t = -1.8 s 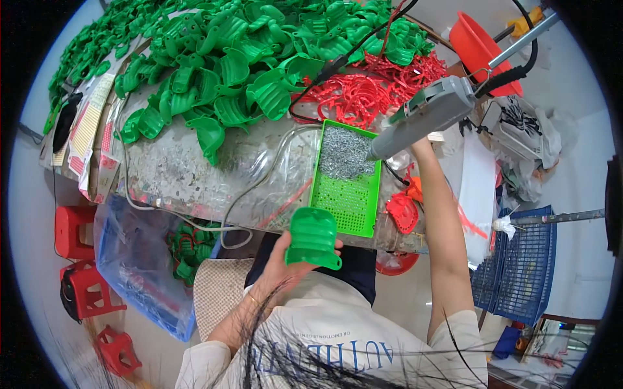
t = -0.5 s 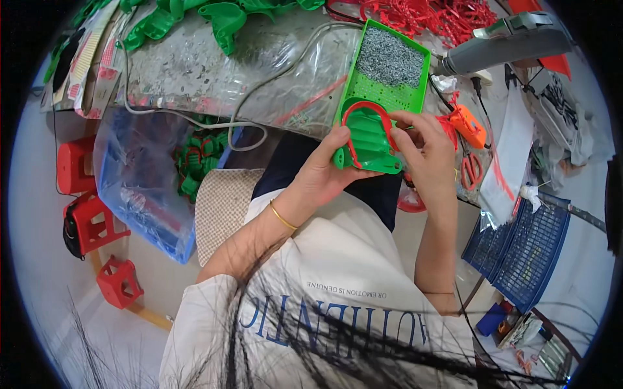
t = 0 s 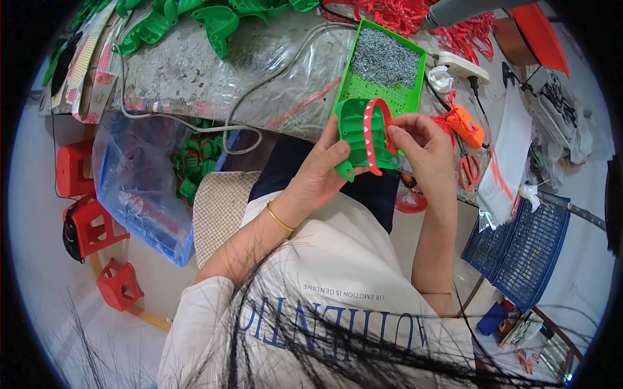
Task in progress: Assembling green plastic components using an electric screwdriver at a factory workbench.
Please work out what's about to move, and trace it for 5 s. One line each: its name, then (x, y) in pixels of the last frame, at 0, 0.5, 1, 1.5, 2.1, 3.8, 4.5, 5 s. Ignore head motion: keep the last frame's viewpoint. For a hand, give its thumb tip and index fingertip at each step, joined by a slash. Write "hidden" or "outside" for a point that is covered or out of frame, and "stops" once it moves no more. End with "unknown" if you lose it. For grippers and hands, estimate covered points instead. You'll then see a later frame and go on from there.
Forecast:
green plastic jaw shell: (360, 136) (362, 137) (360, 145) (357, 149) (355, 173) (344, 173) stops
red U-shaped teeth strip: (376, 128) (380, 133) (367, 130) (357, 128) (363, 157) (347, 157) stops
gray electric screwdriver: (472, 8) (472, 8) (472, 8) (472, 8) (500, 15) (450, 124) (443, 126) (455, 127)
left hand: (347, 140)/(355, 107) (354, 146)/(355, 109) (361, 162)/(349, 108) (339, 151)/(356, 122) (334, 162)/(371, 153) (323, 160)/(362, 167) unknown
right hand: (393, 129)/(392, 124) (389, 134)/(389, 130) (383, 137)/(386, 133) (380, 145)/(386, 133) (492, 30)/(492, 5) (409, 109)/(416, 102) (405, 111)/(412, 106) (415, 107)/(419, 96)

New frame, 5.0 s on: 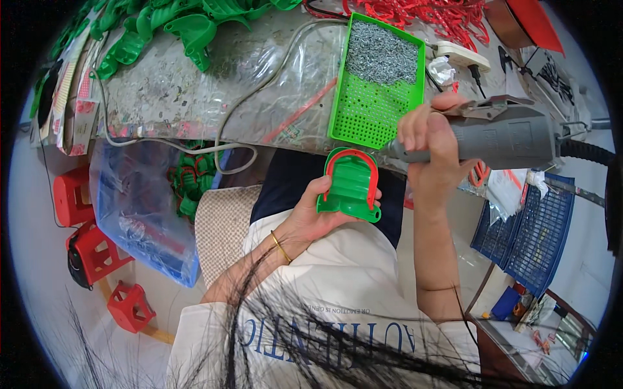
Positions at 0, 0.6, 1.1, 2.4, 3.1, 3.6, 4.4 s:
red U-shaped teeth strip: (353, 168) (351, 169) (356, 174) hidden (342, 162) stops
gray electric screwdriver: (482, 138) (452, 132) (454, 153) hidden (457, 127) (453, 194) (494, 187)
left hand: (328, 172)/(369, 173) (326, 173)/(370, 174) (332, 186)/(365, 165) unknown
right hand: (429, 112)/(432, 97) (399, 113)/(403, 101) (409, 129)/(411, 107) unknown

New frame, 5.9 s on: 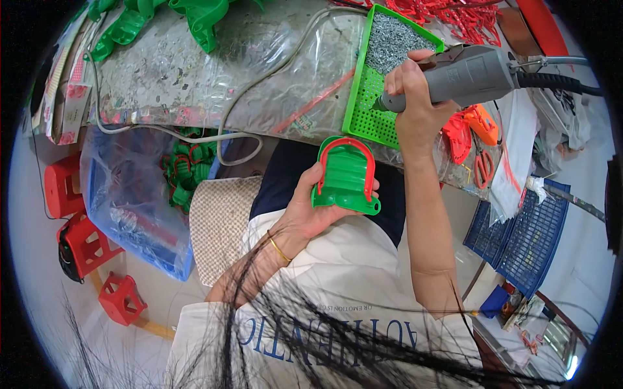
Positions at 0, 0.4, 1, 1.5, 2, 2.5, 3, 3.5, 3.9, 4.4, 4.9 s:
green plastic jaw shell: (346, 176) (344, 175) (345, 186) (344, 194) (357, 210) (186, 192) hidden hidden hidden hidden hidden
red U-shaped teeth strip: (348, 156) (346, 156) (334, 154) (332, 161) (352, 172) (181, 174) hidden hidden hidden hidden hidden
gray electric screwdriver: (451, 80) (455, 86) (450, 174) (439, 190) (455, 211) (571, 124) (546, 57) (545, 45) stops
green plastic jaw shell: (201, 19) (201, 19) (201, 19) (201, 19) (201, 19) (201, 19) (201, 19) (202, 17) (326, 100) (327, 86) (328, 87)
left hand: (314, 155)/(363, 160) (313, 157)/(362, 159) (317, 157)/(359, 152) (320, 164)/(359, 156) (339, 172)/(372, 169) (162, 188)/(183, 170) (201, 79)/(176, 55) (212, 46)/(208, 35) (279, 118)/(292, 105) (295, 111)/(300, 92) (296, 74)/(303, 72)
right hand: (404, 64)/(409, 56) (411, 66)/(416, 57) (375, 151)/(377, 121) (362, 171)/(366, 144) (388, 220)/(383, 178) (545, 124)/(523, 54) (525, 94)/(518, 49) (452, 24)/(447, 20) (414, 15)/(419, 16) (478, 46)/(473, 37) (499, 64)/(489, 54)

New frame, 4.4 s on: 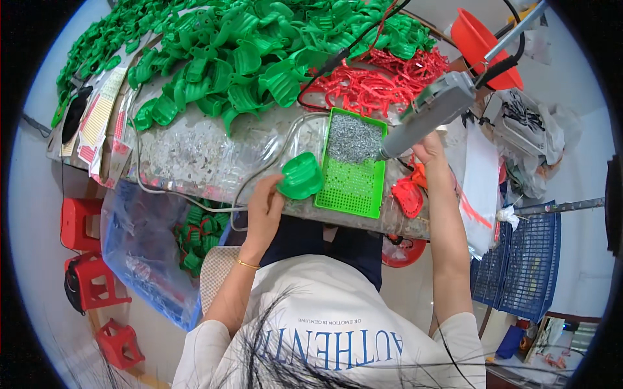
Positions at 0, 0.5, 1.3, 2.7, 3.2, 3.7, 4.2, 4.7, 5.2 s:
green plastic jaw shell: (301, 176) (301, 177) (318, 192) (347, 221) (340, 205) (340, 205) (341, 206) (342, 209) (342, 211)
red U-shaped teeth strip: hidden (417, 113) (334, 183) (331, 182) (355, 202) (354, 202) (353, 202) (341, 197) (343, 201)
left hand: (281, 195)/(283, 182) (280, 170)/(286, 167) (306, 209)/(290, 176) (320, 204)/(347, 200) (315, 203)/(336, 189) (332, 219)/(329, 180) (337, 223)/(329, 179) (342, 226)/(328, 181) (343, 224)/(329, 184)
right hand: (413, 117)/(410, 110) (432, 125)/(423, 120) (331, 218)/(331, 201) (356, 172)/(358, 167) (362, 190)/(360, 190) (362, 190)/(362, 187) (359, 193)/(360, 190) (358, 194)/(360, 193) (357, 199)/(360, 197)

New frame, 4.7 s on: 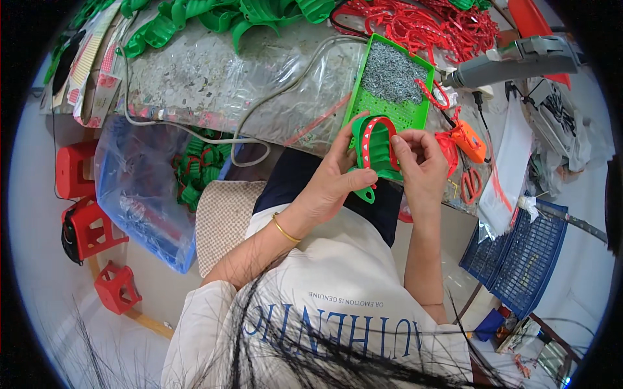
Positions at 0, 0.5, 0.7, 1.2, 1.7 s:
gray electric screwdriver: (508, 61) (508, 61) (508, 61) (508, 61) (535, 129)
green plastic jaw shell: (376, 153) (374, 156) (371, 163) (360, 179) (362, 192)
red U-shaped teeth strip: (378, 139) (378, 144) (372, 143) (363, 160) (370, 174)
left hand: (379, 177)/(364, 116) (378, 174)/(364, 119) (359, 168)/(368, 131) (337, 170)/(375, 164) (345, 178)/(381, 182)
right hand: (396, 139)/(399, 137) (394, 144)/(397, 142) (392, 152)/(398, 145) (499, 95)/(510, 76) (525, 194)/(497, 133)

